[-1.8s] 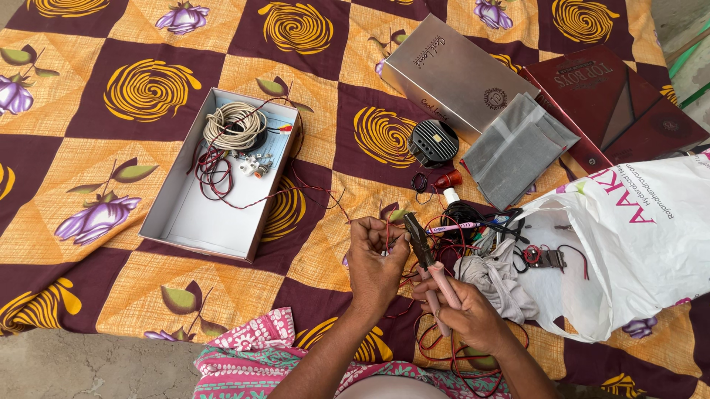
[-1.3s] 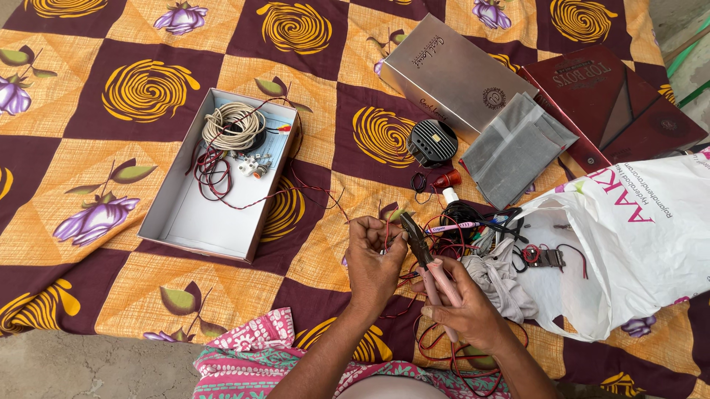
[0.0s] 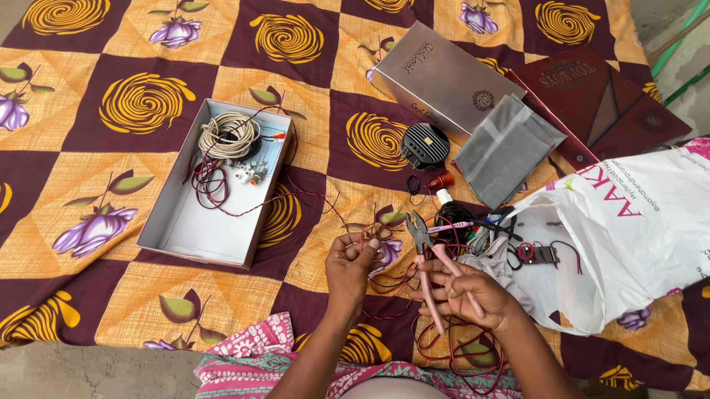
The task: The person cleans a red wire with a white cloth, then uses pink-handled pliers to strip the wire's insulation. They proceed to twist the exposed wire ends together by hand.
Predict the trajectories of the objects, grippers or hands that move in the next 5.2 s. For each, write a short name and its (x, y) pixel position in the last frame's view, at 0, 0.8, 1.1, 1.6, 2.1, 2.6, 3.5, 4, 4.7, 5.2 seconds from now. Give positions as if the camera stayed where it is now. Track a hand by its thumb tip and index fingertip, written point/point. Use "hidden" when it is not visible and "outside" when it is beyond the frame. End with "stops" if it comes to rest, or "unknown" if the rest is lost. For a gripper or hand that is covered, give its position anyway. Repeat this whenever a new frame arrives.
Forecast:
pink-handled pliers: (430, 257) (419, 222) (422, 233) (431, 240) (501, 284) (549, 314) (398, 192) (406, 194) stops
long red and black twisted wire: (368, 242) (364, 278) (362, 282) (352, 272) (361, 267) (363, 258) (370, 285) (418, 291) (438, 305) (433, 317)
left hand: (373, 242)/(365, 238) (364, 272)/(365, 276) (360, 272)/(362, 275) (348, 260)/(349, 258) (359, 262)/(367, 260) (358, 256)/(363, 246) (369, 288)/(368, 284) (414, 285)/(413, 280) (425, 301)/(405, 259) (423, 302)/(407, 266)
right hand: (451, 291)/(422, 260) (428, 252)/(421, 218) (438, 254)/(425, 220) (448, 280)/(431, 240) (503, 309)/(494, 300) (554, 356)/(552, 326) (413, 219)/(414, 201) (414, 310)/(417, 295) (455, 322)/(451, 313) (445, 336)/(441, 327)

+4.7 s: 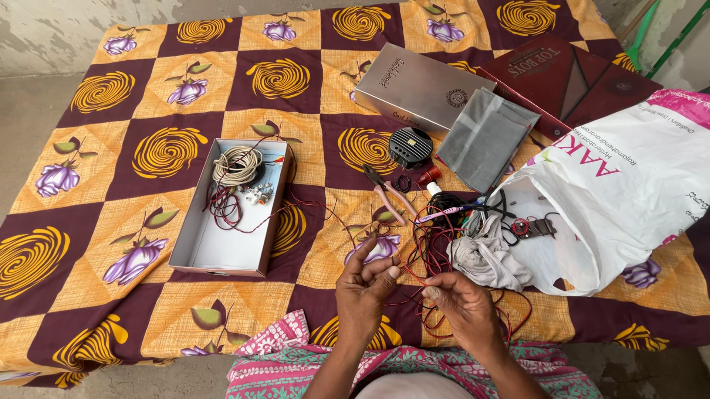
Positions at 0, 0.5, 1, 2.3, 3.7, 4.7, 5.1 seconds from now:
long red and black twisted wire: (412, 278) (409, 290) (415, 278) (410, 258) (403, 255) (388, 241) (399, 251)
left hand: (395, 273)/(377, 240) (395, 274)/(380, 247) (413, 284)/(400, 244) (419, 268)/(421, 274) (389, 260)/(398, 259) (309, 232)/(318, 240) (338, 262)/(344, 254)
right hand: (431, 294)/(428, 286) (423, 306)/(419, 299) (421, 284)/(415, 266) (409, 260)/(400, 254) (416, 242)/(415, 235) (432, 244)/(423, 232) (434, 236)/(427, 240)

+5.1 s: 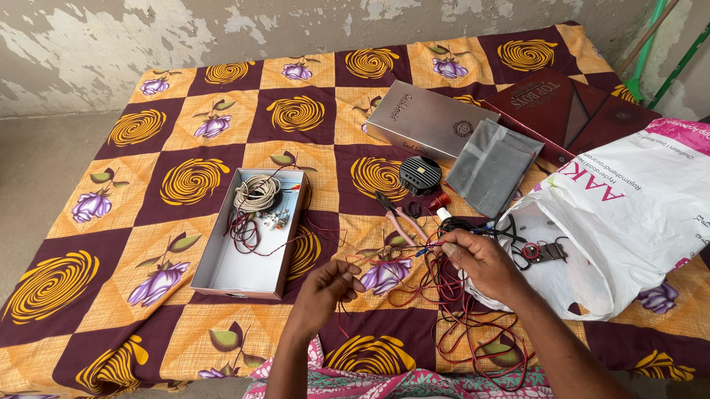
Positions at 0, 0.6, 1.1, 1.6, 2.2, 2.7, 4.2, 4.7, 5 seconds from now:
long red and black twisted wire: (408, 266) (419, 261) (407, 262) (405, 253) (411, 265) (433, 278) (428, 288) (423, 289) (421, 290)
left hand: (350, 276)/(356, 270) (400, 262)/(414, 275) (368, 247)/(377, 245) (359, 242)/(377, 240) (393, 266)/(387, 249) (426, 289)/(435, 255) (413, 277)/(421, 275) (418, 283)/(414, 263) (398, 264)/(411, 268)
right hand: (441, 251)/(435, 255) (455, 234)/(450, 228) (431, 259)/(428, 252) (422, 281)/(407, 267) (435, 260)/(427, 242) (432, 277)/(435, 257) (443, 272)/(440, 266) (438, 276)/(438, 265) (439, 278)/(437, 271)

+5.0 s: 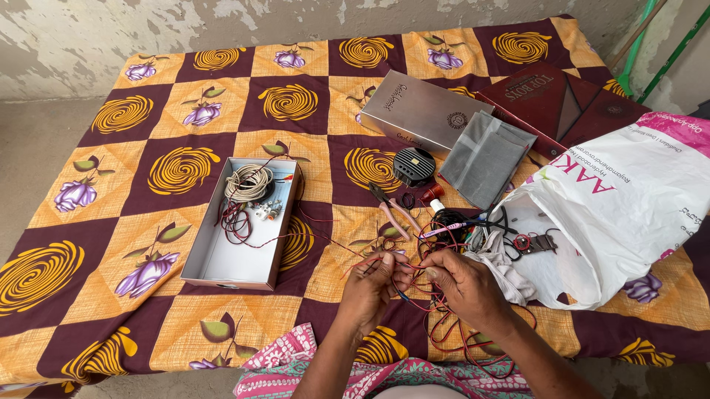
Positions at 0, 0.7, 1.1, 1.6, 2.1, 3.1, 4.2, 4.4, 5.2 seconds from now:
left hand: (390, 257)/(403, 260) (399, 261)/(409, 266) (407, 261)/(411, 262) (403, 276)/(407, 262) (406, 275)/(406, 272) (412, 278)/(414, 272) (388, 264)/(401, 267) (389, 263)/(399, 272) (415, 279)/(413, 274)
right hand: (430, 270)/(429, 263) (423, 276)/(422, 269) (421, 274)/(421, 269) (427, 273)/(427, 266) (423, 276)/(425, 269) (425, 271)/(424, 266) (426, 277)/(427, 270) (420, 286)/(421, 277) (420, 279)/(419, 275)

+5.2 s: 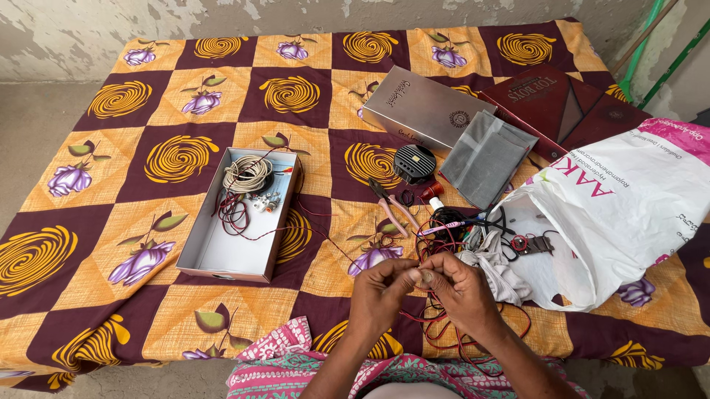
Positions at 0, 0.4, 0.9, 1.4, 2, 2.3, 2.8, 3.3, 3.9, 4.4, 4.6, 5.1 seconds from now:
left hand: (419, 276)/(416, 270) (408, 276)/(411, 266) (404, 272)/(412, 272) (408, 269)/(409, 270) (408, 269)/(416, 274) (408, 266)/(396, 263) (417, 282)/(418, 275) (409, 288)/(413, 272) (402, 267)/(396, 256) (414, 280)/(413, 276) (410, 274)/(412, 274) (421, 292)/(420, 287)

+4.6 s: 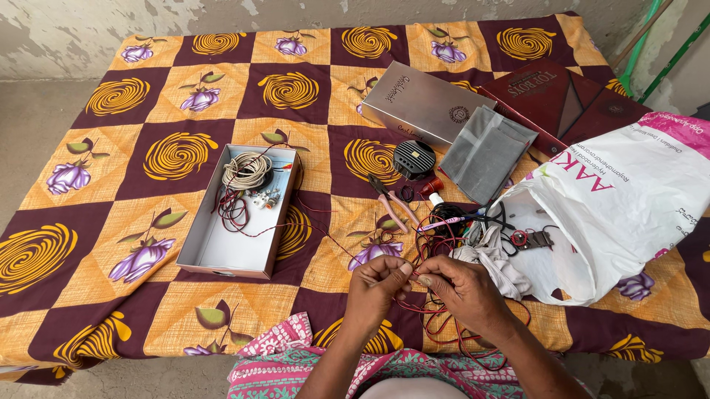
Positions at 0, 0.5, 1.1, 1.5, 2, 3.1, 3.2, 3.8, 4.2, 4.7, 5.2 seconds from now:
long red and black twisted wire: (415, 283) (424, 286) (418, 288) (416, 287) (389, 270) (388, 288) (396, 282) (397, 275) (393, 278) (400, 280) (408, 284)
left hand: (407, 268)/(410, 268) (419, 286)/(418, 281) (405, 267)/(421, 277) (396, 267)/(406, 285) (333, 245)/(343, 258) (384, 260)/(406, 279) (383, 258)/(399, 285) (329, 249)/(339, 266) (380, 257)/(393, 275) (382, 257)/(401, 282) (391, 260)/(400, 290)
right hand: (422, 278)/(422, 271) (431, 273)/(424, 266) (428, 275)/(425, 267) (420, 265)/(410, 257) (425, 280)/(415, 276) (390, 288)/(390, 277) (391, 286)/(400, 268) (440, 275)/(438, 271) (386, 295)/(395, 291) (411, 270)/(413, 266) (403, 276)/(411, 261)

